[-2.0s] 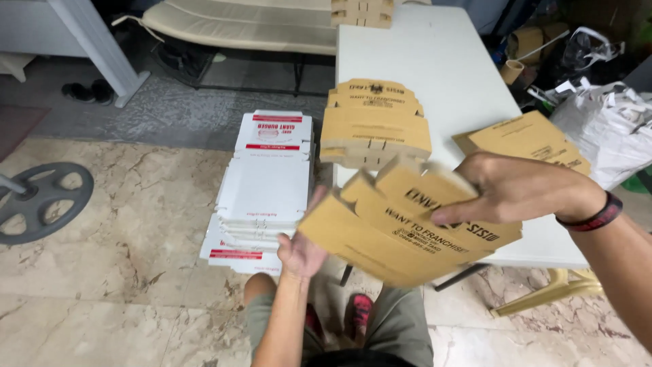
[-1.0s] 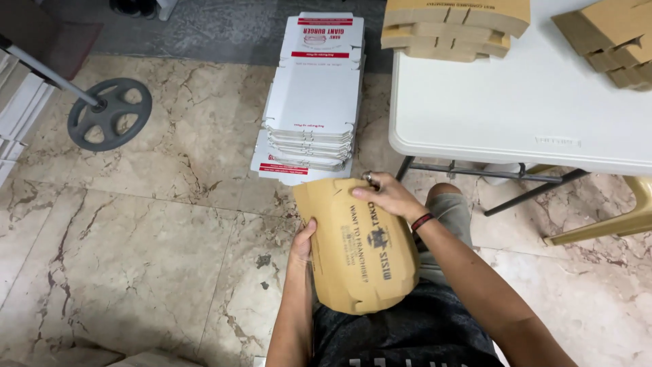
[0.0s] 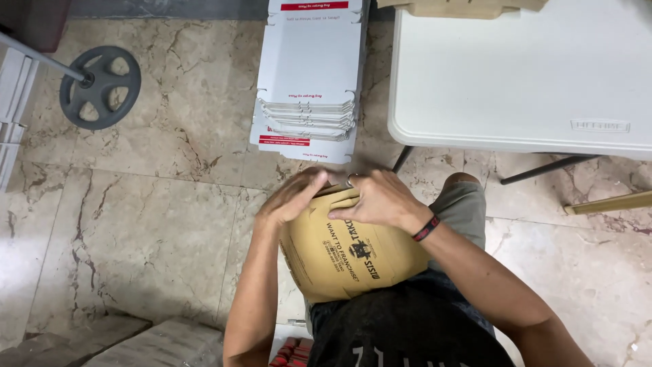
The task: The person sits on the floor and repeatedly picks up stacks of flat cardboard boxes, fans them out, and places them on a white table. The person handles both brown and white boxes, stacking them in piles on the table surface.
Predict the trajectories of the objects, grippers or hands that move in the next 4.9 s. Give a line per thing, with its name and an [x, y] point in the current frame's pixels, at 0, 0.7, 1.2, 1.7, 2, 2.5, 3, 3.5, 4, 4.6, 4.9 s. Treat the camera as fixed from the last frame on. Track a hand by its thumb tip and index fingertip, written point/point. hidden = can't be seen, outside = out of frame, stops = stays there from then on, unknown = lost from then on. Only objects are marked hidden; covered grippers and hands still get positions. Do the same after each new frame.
stack of flat brown printed boxes: [348, 248] [348, 258] [346, 256] [339, 266] [346, 256] [343, 259] [347, 258] [346, 259] [345, 259] [347, 255] [347, 253]
left hand: [328, 169]/[341, 182] [302, 188]/[299, 218] [272, 206]/[276, 233] [259, 225]/[267, 253] [265, 222]/[272, 250] [266, 219]/[274, 248] [267, 219]/[273, 246] [268, 218]/[274, 245] [268, 218]/[274, 246] [270, 216]/[273, 243] [272, 214]/[275, 242]
right hand: [332, 218]/[353, 195] [323, 235]/[343, 209] [391, 257]/[378, 244] [385, 265]/[376, 259] [384, 246]/[370, 235] [387, 268]/[370, 246] [385, 254]/[365, 234] [387, 268]/[367, 243] [387, 251]/[370, 229] [384, 252]/[365, 233] [386, 265]/[366, 236]

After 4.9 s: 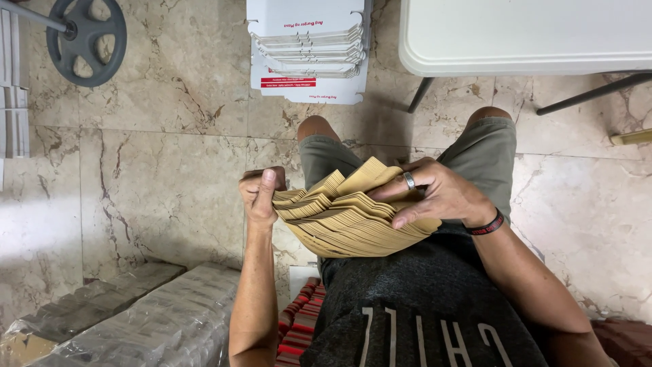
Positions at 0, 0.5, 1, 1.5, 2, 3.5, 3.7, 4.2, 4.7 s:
stack of flat brown printed boxes: [351, 212] [347, 205] [346, 203] stops
left hand: [269, 172]/[277, 201] [264, 157]/[269, 187] [260, 158]/[270, 187] [261, 159]/[271, 189] [261, 158]/[270, 189] [266, 160]/[272, 189] stops
right hand: [394, 227]/[370, 196] [380, 195]/[359, 180] [372, 201]/[357, 182] [372, 198]/[356, 179] [371, 214]/[354, 181] [372, 196]/[360, 161] [373, 197]/[359, 161] [375, 196]/[360, 159] [368, 215]/[348, 177]

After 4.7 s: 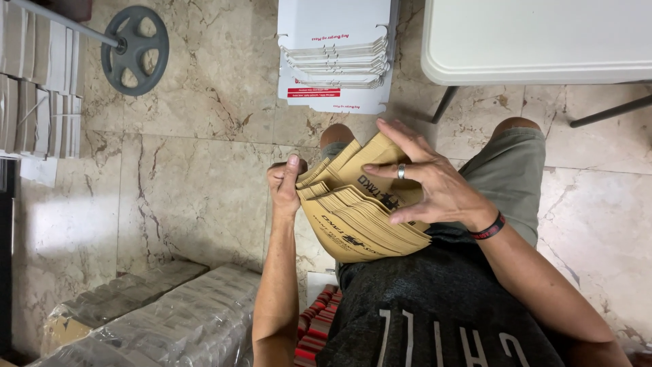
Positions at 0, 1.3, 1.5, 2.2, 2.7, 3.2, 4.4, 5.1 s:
right hand: [388, 216]/[369, 178] [383, 223]/[366, 180] [382, 218]/[365, 178] [379, 228]/[363, 183] [383, 193]/[364, 184] [376, 230]/[361, 187] [377, 227]/[360, 187] [374, 225]/[354, 183]

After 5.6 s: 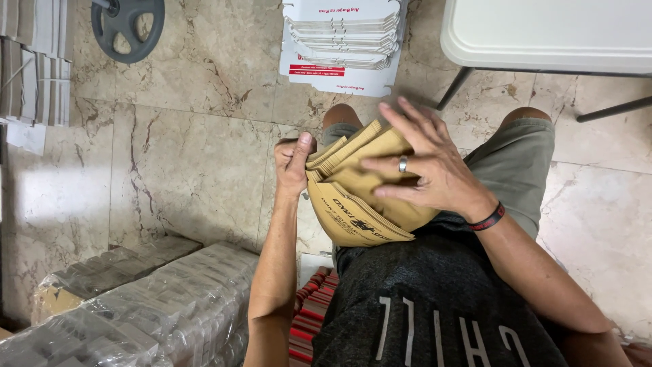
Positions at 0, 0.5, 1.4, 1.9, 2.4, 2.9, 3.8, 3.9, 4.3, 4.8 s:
stack of flat brown printed boxes: [367, 189] [363, 187] [377, 188] [398, 176] [415, 166] [413, 181] [460, 178] [492, 183] outside outside
thin bunch of flat brown boxes: hidden hidden hidden [537, 122] outside outside outside stops
left hand: [307, 139]/[297, 168] [309, 139]/[301, 168] [319, 121]/[346, 140] unknown
right hand: [376, 194]/[366, 153] [372, 218]/[356, 174] [377, 209]/[393, 199] [620, 149]/[579, 156] outside [456, 172]/[486, 133] [486, 166]/[492, 133] [524, 183]/[530, 126] outside outside

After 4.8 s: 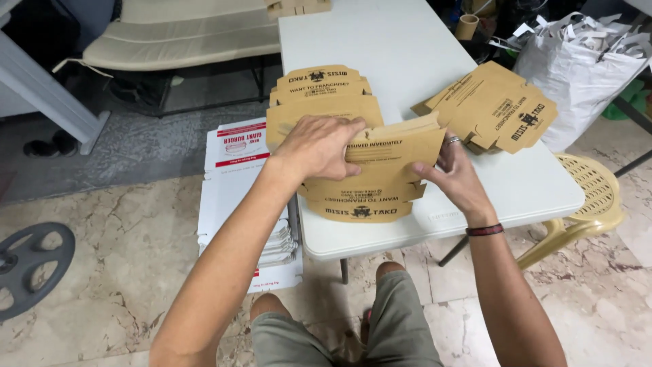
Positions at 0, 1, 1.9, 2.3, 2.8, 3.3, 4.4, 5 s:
stack of flat brown printed boxes: [372, 171] [351, 177] [345, 205] stops
second stack of flat brown printed boxes: [488, 104] [488, 104] [488, 104] [488, 104] [488, 104] [491, 106] [554, 68] [511, 149]
left hand: [358, 173]/[368, 122] [314, 191]/[283, 154] [309, 202]/[297, 202] [393, 189]/[394, 136] [437, 110]/[445, 96] [464, 97]/[456, 90] [536, 81]/[526, 75] [447, 151]/[439, 108]
right hand: [398, 160]/[430, 121] [414, 158]/[431, 123] [388, 175]/[395, 167] [516, 139]/[517, 151] [526, 132]/[526, 149] [525, 122]/[529, 146] [576, 108]/[553, 123] [495, 140]/[510, 142]

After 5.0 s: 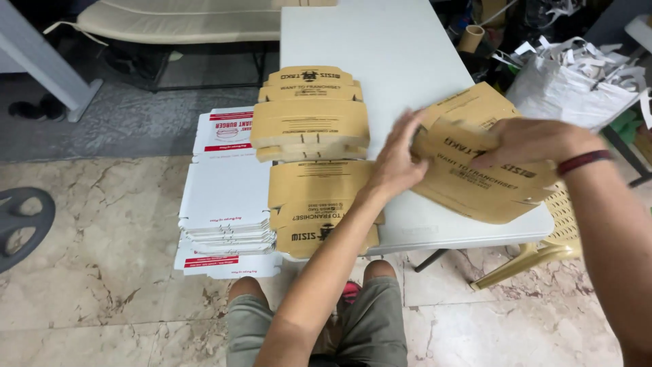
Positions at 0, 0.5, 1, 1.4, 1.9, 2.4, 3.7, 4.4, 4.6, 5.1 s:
second stack of flat brown printed boxes: [484, 171] [484, 174] [488, 187] [303, 269] outside [255, 361] [259, 361] [260, 350] [261, 355] outside
left hand: [427, 163]/[425, 120] [431, 165]/[434, 127] [371, 221]/[387, 226] [250, 315]/[258, 314] outside/[204, 349] [215, 304]/[216, 290] [221, 295]/[217, 330] [211, 293]/[209, 327] [194, 301]/[198, 334] [145, 331]/[169, 363]
right hand: [471, 161]/[486, 162] [469, 161]/[495, 177] [532, 188]/[528, 172] [343, 261]/[402, 230] [196, 311]/[213, 313] [232, 312]/[259, 310] [218, 337]/[233, 324] [242, 315]/[251, 269] [296, 320]/[283, 300] [256, 366]/[259, 364]

